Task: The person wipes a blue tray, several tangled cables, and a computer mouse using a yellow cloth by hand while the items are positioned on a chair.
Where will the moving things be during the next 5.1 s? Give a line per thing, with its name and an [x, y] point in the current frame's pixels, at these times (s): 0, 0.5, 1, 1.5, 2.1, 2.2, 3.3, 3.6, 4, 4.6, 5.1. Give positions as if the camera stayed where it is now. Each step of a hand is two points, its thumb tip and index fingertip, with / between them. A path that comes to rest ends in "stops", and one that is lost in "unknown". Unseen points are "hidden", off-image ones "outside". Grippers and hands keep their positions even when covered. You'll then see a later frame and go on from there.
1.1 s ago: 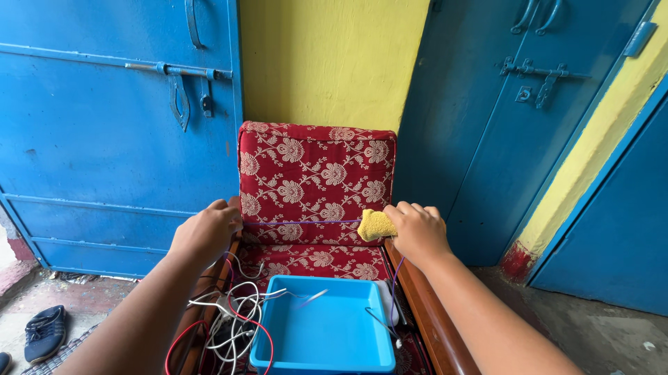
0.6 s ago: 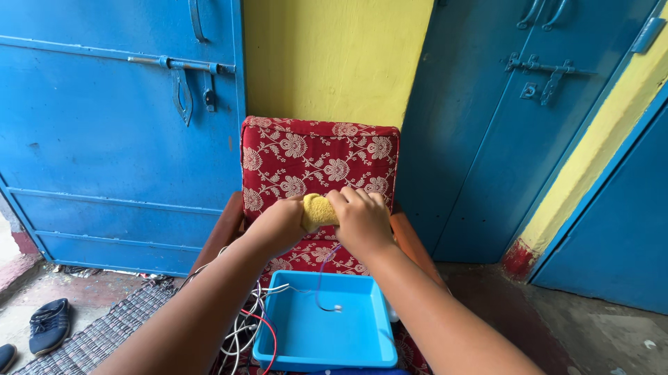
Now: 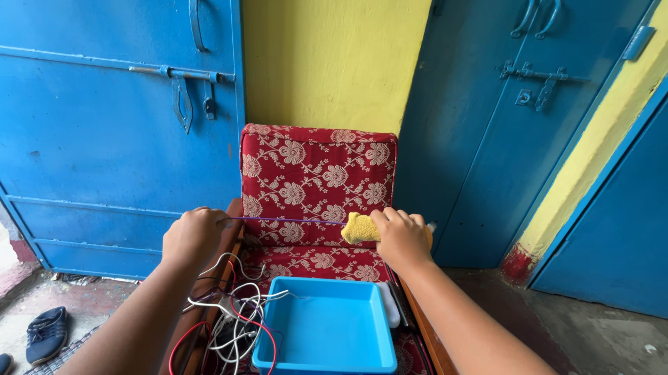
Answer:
yellow cloth: [361, 228] [317, 244] [329, 249] [358, 266] [384, 294] [383, 295] [380, 284] [352, 295] [332, 287] [345, 318] [353, 310]
purple cable: [287, 220] [297, 248] [273, 243] [245, 241] [236, 261] [241, 264] [205, 322] stops
left hand: [230, 222]/[230, 221] [302, 261]/[300, 249] [268, 249]/[267, 247] [248, 246]/[247, 248] [241, 260]/[237, 253] [252, 262]/[234, 237] [326, 301]/[320, 274] [352, 307]/[344, 274] [321, 305]/[315, 290] [334, 347]/[325, 315] [342, 341]/[338, 316]
right hand: [385, 235]/[376, 222] [340, 237]/[333, 232] [355, 247]/[347, 241] [376, 279]/[375, 260] [368, 277]/[388, 263] [369, 277]/[388, 263] [373, 271]/[390, 263] [345, 289]/[351, 270] [370, 300]/[369, 289] [350, 332]/[350, 308] [341, 331]/[348, 322]

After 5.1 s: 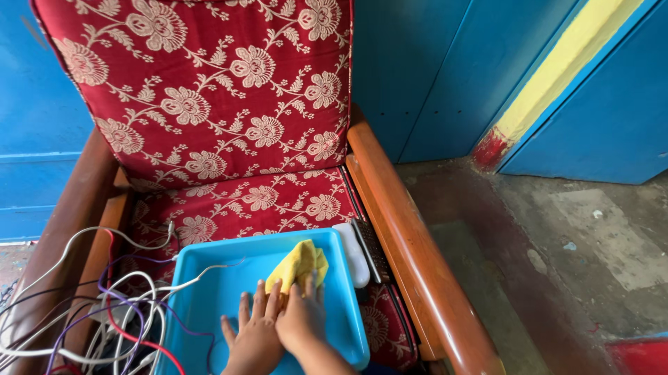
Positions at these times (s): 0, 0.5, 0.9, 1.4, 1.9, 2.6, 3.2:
yellow cloth: [297, 271] [290, 256] [281, 281] [240, 309] [267, 276] [301, 292] [275, 315]
left hand: [285, 319]/[277, 283] [279, 300]/[268, 268] [257, 311]/[258, 268] [181, 283]/[172, 253] stops
right hand: [283, 303]/[292, 286] [279, 289]/[288, 265] [271, 281]/[289, 275] [227, 327]/[232, 300] [242, 285]/[251, 251] [274, 290]/[289, 255] [265, 355]/[248, 317]

